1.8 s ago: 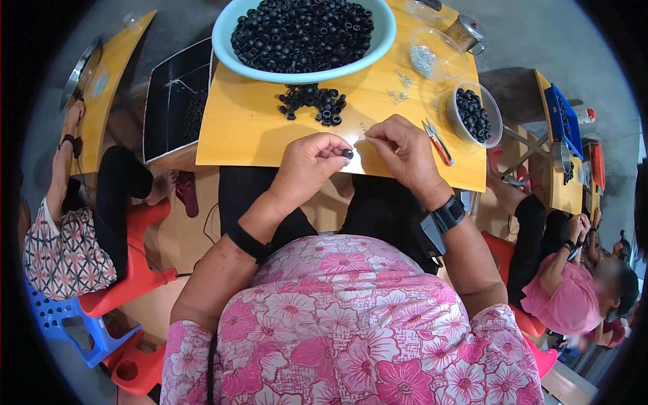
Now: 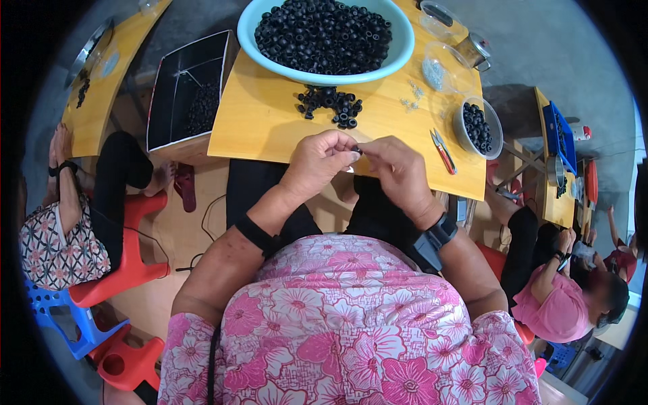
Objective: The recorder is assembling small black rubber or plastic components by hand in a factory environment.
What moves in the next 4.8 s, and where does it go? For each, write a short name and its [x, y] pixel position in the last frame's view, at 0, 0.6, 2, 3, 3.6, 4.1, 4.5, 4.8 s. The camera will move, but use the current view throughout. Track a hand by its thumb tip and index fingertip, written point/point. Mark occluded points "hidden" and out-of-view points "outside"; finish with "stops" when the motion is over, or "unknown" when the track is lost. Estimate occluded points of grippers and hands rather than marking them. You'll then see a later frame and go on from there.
black plastic cap: [356, 150] [360, 163] [356, 153] stops
small black plastic insert: hidden [344, 125] [367, 149] [363, 153] [363, 154] hidden hidden hidden
right hand: [373, 160]/[365, 154] [350, 132]/[346, 124] [374, 152]/[368, 145] [371, 155]/[365, 149] [370, 151]/[361, 149] [368, 148]/[358, 145] [370, 147]/[359, 143] [368, 155]/[356, 154]

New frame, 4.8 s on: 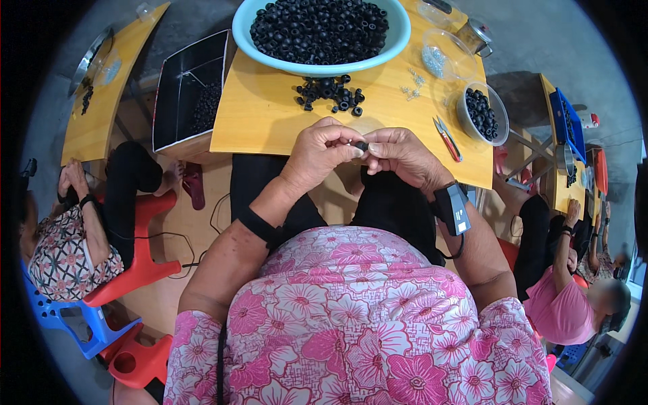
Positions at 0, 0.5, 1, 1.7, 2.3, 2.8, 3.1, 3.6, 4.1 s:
black plastic cap: [360, 146] [362, 143] [360, 144] [357, 145] [468, 110] hidden hidden hidden hidden
black plastic cap: hidden hidden hidden hidden hidden [355, 113] [357, 113] [359, 117] [359, 136]
left hand: [354, 153]/[359, 144] [358, 153]/[363, 135] [366, 158]/[368, 134] [363, 155]/[364, 137] [354, 156]/[360, 130] [354, 158]/[357, 157] [359, 164]/[360, 163] [359, 163]/[359, 162] [353, 139]/[356, 135]
right hand: [369, 145]/[358, 145] [367, 144]/[356, 145] [362, 153]/[360, 141] [360, 152]/[355, 145] [461, 114]/[466, 107] [395, 124]/[394, 110] [359, 121]/[358, 107] [360, 124]/[366, 114] [364, 144]/[361, 130]

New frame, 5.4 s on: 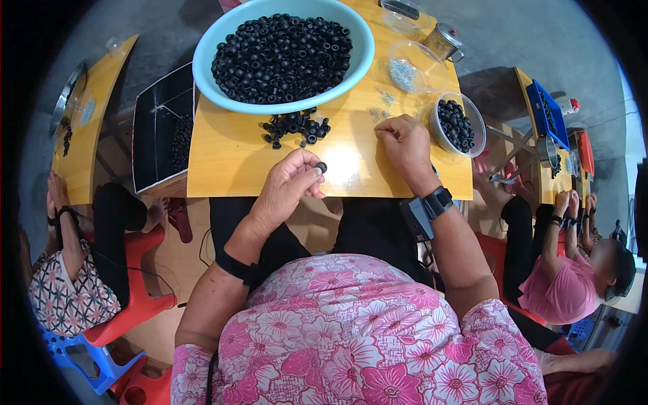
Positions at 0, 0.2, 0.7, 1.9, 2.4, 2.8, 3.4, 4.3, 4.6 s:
black plastic cap: [321, 167] [321, 167] [321, 167] [325, 163] [325, 164] [323, 162] [320, 167] [298, 186] [296, 181]
right hand: [385, 132]/[382, 129] [383, 127]/[381, 124] [377, 132]/[378, 127] [355, 152]/[346, 145] [335, 159]/[328, 155] [336, 167]/[329, 155] [327, 179]/[324, 161] [330, 151]/[322, 144] [317, 144]/[311, 135]

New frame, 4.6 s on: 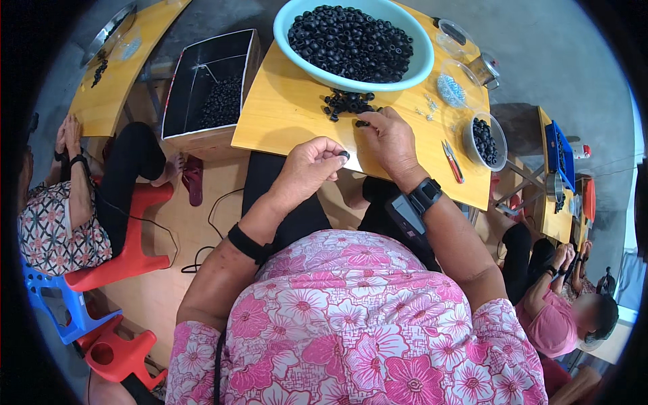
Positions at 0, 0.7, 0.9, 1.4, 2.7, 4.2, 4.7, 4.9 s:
black plastic cap: [344, 155] [357, 153] [366, 163] [379, 170] [373, 167] [372, 175] [368, 172] [369, 171]
small black plastic insert: [360, 124] [365, 151] hidden hidden [384, 159] [376, 170] hidden hidden
left hand: [344, 160]/[345, 158] [354, 156]/[357, 150] [363, 166]/[367, 161] [376, 175]/[380, 168] [369, 170]/[372, 164] [367, 179]/[369, 176] stops
right hand: [367, 128]/[363, 120] [370, 157]/[368, 149] [372, 168]/[374, 159] [383, 174]/[380, 164] [389, 163]/[381, 157] [382, 175]/[375, 168] [377, 171]/[371, 165] [380, 169]/[371, 164]

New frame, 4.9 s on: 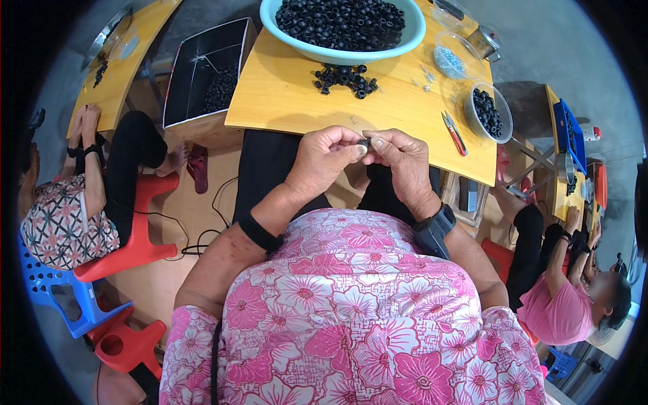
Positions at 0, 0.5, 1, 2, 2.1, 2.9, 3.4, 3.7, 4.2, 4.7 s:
black plastic cap: [362, 144] [365, 146] [367, 150] [371, 150] [371, 149] [368, 151] stops
left hand: [361, 149]/[364, 145] [360, 151]/[363, 144] [363, 155]/[366, 144] [373, 166]/[377, 135] [373, 166]/[377, 135] [375, 165]/[376, 139] [365, 158]/[371, 145] [366, 161]/[369, 150] stops
right hand: [374, 141]/[365, 136] [377, 140]/[365, 138] [380, 145]/[366, 155] [370, 160]/[369, 147] [370, 159]/[369, 147] [369, 159]/[368, 151] [380, 147]/[369, 155] [385, 145]/[371, 159] stops

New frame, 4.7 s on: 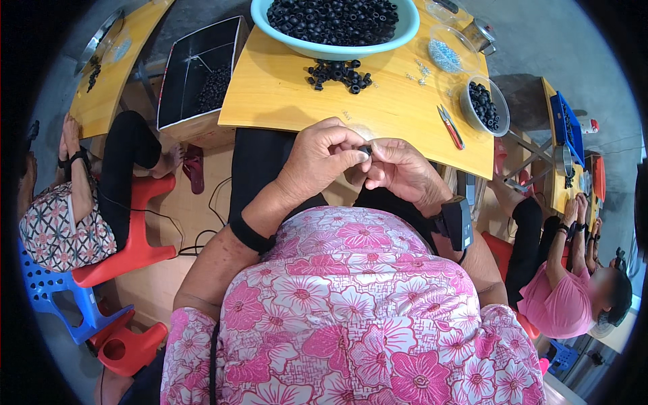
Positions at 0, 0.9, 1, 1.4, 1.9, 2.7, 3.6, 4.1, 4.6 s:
black plastic cap: [364, 150] [366, 142] [366, 143] [370, 142] [489, 106] hidden hidden hidden hidden
black plastic cap: hidden hidden hidden [357, 88] [357, 88] [354, 87] [363, 126] [347, 137] [325, 120]
left hand: [360, 157]/[363, 148] [373, 159]/[374, 130] [373, 158]/[374, 130] [373, 153]/[373, 128] [355, 157]/[368, 137] [336, 138]/[341, 132] [353, 136]/[357, 118] [343, 143]/[347, 134] [324, 125]/[326, 116]
right hand: [377, 141]/[363, 157] [368, 152]/[364, 141] [369, 154]/[364, 139] [372, 152]/[367, 141] [484, 109]/[493, 103] [362, 97]/[360, 90] [362, 132]/[360, 129] [359, 142]/[361, 137] [355, 118]/[356, 118]

